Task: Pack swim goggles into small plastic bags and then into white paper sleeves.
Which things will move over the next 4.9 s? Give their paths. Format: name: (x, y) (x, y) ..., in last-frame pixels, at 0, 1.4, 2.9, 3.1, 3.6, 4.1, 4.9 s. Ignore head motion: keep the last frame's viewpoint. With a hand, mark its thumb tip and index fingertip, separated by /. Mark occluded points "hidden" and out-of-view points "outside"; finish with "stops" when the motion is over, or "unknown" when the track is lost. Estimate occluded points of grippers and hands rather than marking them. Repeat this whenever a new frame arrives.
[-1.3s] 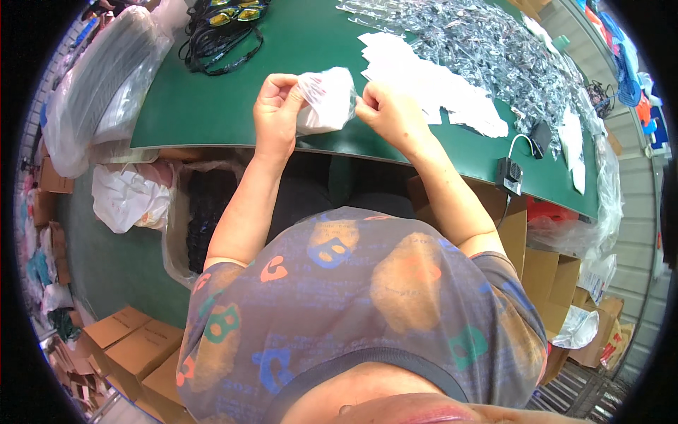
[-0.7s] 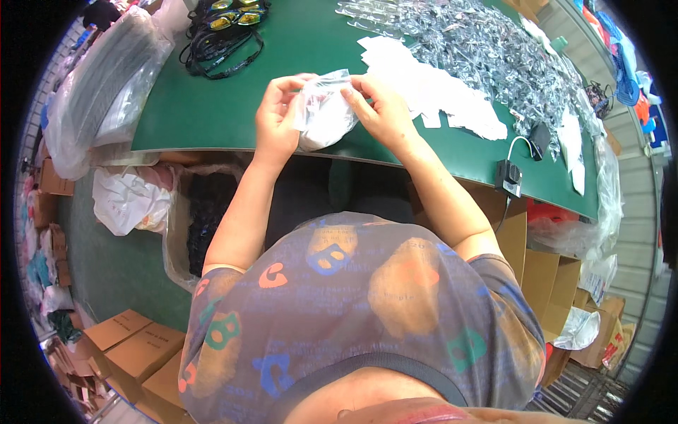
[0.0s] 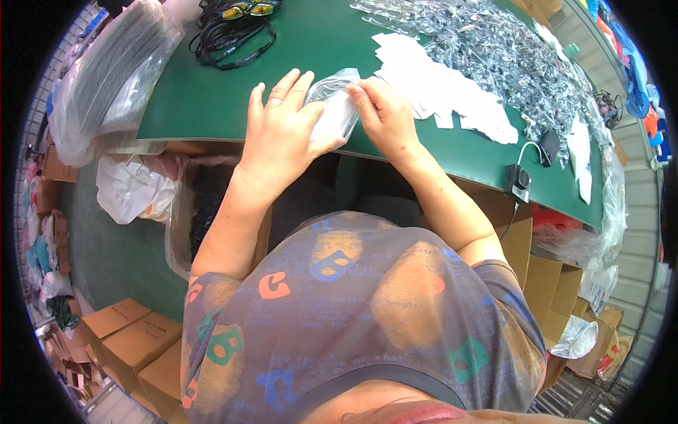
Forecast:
stack of small plastic bags: (334, 112) (326, 135) (311, 125) (315, 120) (340, 132) (347, 140) (339, 137)
clear plastic outer wrapper: (335, 100) (314, 127) (324, 117) (325, 110) (341, 112) (347, 118) (347, 117)
left hand: (331, 134)/(320, 107) (313, 153)/(317, 124) (283, 124)/(293, 103) (290, 123)/(300, 106) (309, 129)/(331, 115) (333, 142)/(344, 123) (327, 139)/(333, 126)
right hand: (351, 93)/(354, 92) (341, 128)/(340, 107) (368, 101)/(357, 102) (360, 104)/(353, 89) (366, 109)/(343, 100) (365, 113)/(337, 110) (367, 109)/(345, 105)

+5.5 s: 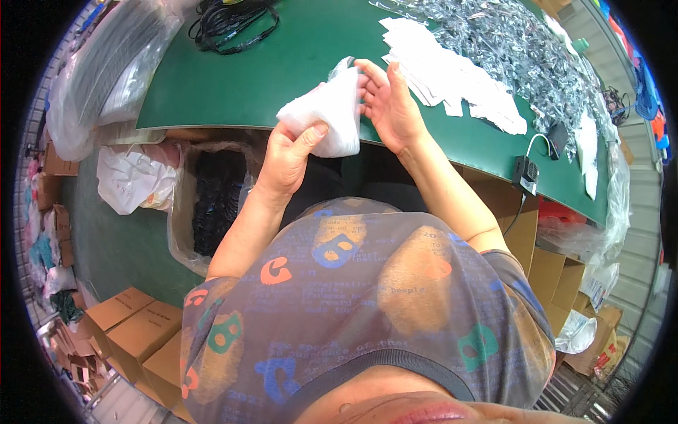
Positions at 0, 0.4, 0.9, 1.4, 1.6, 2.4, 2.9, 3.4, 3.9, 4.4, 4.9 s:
stack of small plastic bags: (326, 117) (335, 114) (310, 65) (363, 84) (347, 89) (319, 98) (323, 101) (320, 98) (321, 99) (322, 133) (325, 168)
clear plastic outer wrapper: (343, 87) (357, 88) (421, 147) (460, 224) hidden hidden hidden hidden hidden hidden hidden
left hand: (319, 127)/(319, 98) (333, 133)/(321, 91) (278, 69)/(289, 52) (337, 74)/(345, 68) (327, 78)/(335, 73) (293, 77)/(301, 76) (298, 76)/(304, 76) (303, 84)/(306, 73) (305, 85)/(306, 74) (309, 115)/(322, 93) (333, 145)/(345, 110)
right hand: (394, 62)/(354, 66) (397, 63)/(385, 69) (462, 80)/(453, 92) (434, 125)/(439, 98) (361, 83)/(371, 39) (359, 79)/(354, 80) (339, 70)/(330, 42) (312, 107)/(313, 72) (350, 91)/(349, 74) (349, 141)/(329, 81) (339, 192)/(324, 173)

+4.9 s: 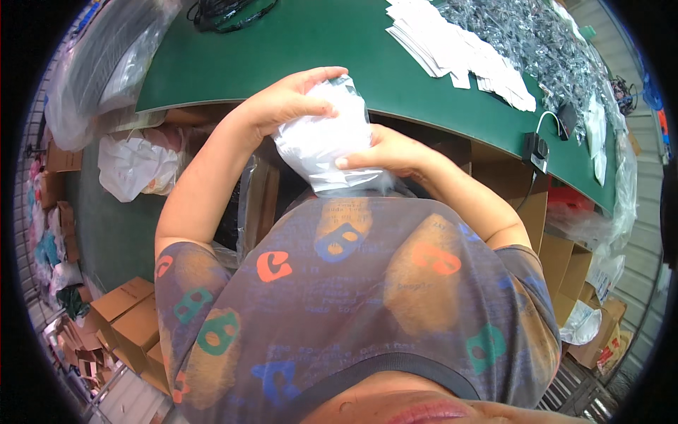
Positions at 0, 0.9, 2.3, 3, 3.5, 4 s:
stack of small plastic bags: (328, 138) (368, 135) (365, 178) (478, 112) (377, 159) (364, 166)
left hand: (336, 112)/(349, 79) (356, 161)/(350, 133) (354, 166)/(366, 157) (425, 196)/(437, 163) (367, 157)/(380, 155) (363, 192)/(397, 159)
right hand: (343, 161)/(328, 144) (374, 166)/(359, 151) (379, 178)/(374, 164) (393, 154)/(384, 136) (385, 164)/(370, 165) (382, 166)/(364, 173)

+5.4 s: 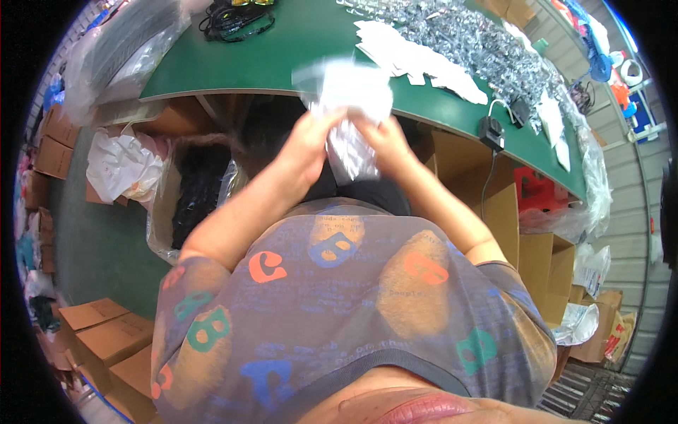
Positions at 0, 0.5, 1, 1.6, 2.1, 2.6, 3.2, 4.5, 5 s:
stack of small plastic bags: (350, 106) (349, 176) (353, 170) (356, 157) (333, 102) (310, 29) (315, 24) (319, 13) (310, 17)
left hand: (341, 109)/(346, 100) (352, 162)/(357, 156) (351, 156)/(364, 154) (351, 154)/(360, 156) (308, 115)/(299, 80) (305, 30)/(301, 31) (279, 38)/(267, 30) (317, 27)/(319, 23) (252, 5)/(252, 3)
right hand: (351, 120)/(345, 110) (343, 174)/(327, 177) (355, 169)/(346, 168) (357, 161)/(353, 170) (354, 104)/(359, 99) (317, 17)/(297, 7) (325, 22)/(317, 17) (334, 21)/(325, 11) unknown

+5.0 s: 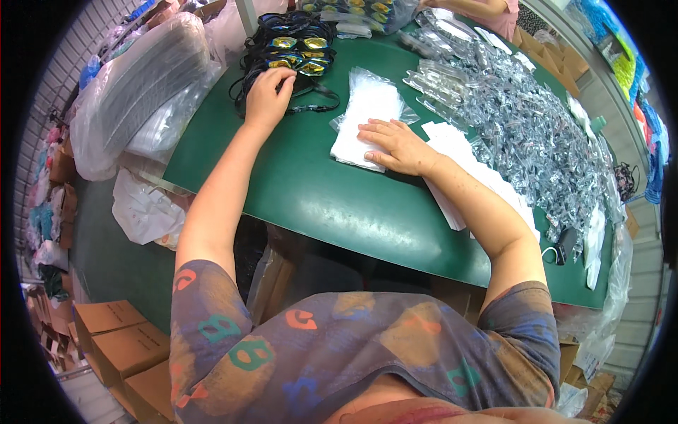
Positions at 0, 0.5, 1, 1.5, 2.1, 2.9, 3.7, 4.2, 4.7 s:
black swim goggles with mirrored lenses: hidden hidden outside (407, 57) (384, 100) stops
bunch of black swim goggles: (286, 64) (286, 64) (286, 64) (286, 64) (286, 64) (295, 64) (279, 103) (266, 107) (240, 126)
left hand: (292, 79)/(292, 74) (294, 29)/(290, 24) outside (379, 0)/outside (351, 32)/(338, 20) (314, 13)/(296, 10) (250, 67)/(231, 88) (213, 90)/(226, 101) (206, 158)/(225, 149)

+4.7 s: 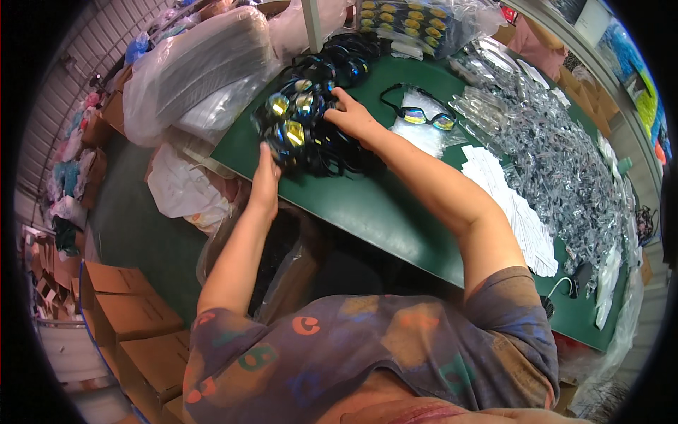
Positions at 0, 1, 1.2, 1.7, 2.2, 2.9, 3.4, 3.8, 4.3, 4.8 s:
bunch of black swim goggles: (304, 119) (325, 111) (340, 103) stops
black swim goggles with mirrored lenses: hidden hidden (348, 86) (312, 2) (466, 128) (399, 225) (396, 221) (405, 226) (399, 215) (411, 200)
left hand: (267, 140)/(284, 137) (326, 147)/(331, 133) (328, 84)/(327, 75) outside (418, 132)/(423, 134) (395, 219)/(410, 224) (394, 216)/(413, 214) (404, 219)/(421, 220) (398, 209)/(415, 207) (408, 198)/(424, 191)
right hand: (332, 111)/(341, 90) (422, 214)/(420, 204) (421, 226)/(419, 219) (415, 229)/(412, 220) (473, 188)/(468, 165) (497, 179)/(493, 173) (515, 179)/(522, 179) (502, 153)/(512, 152) (517, 153)/(517, 151) (414, 220)/(422, 230)

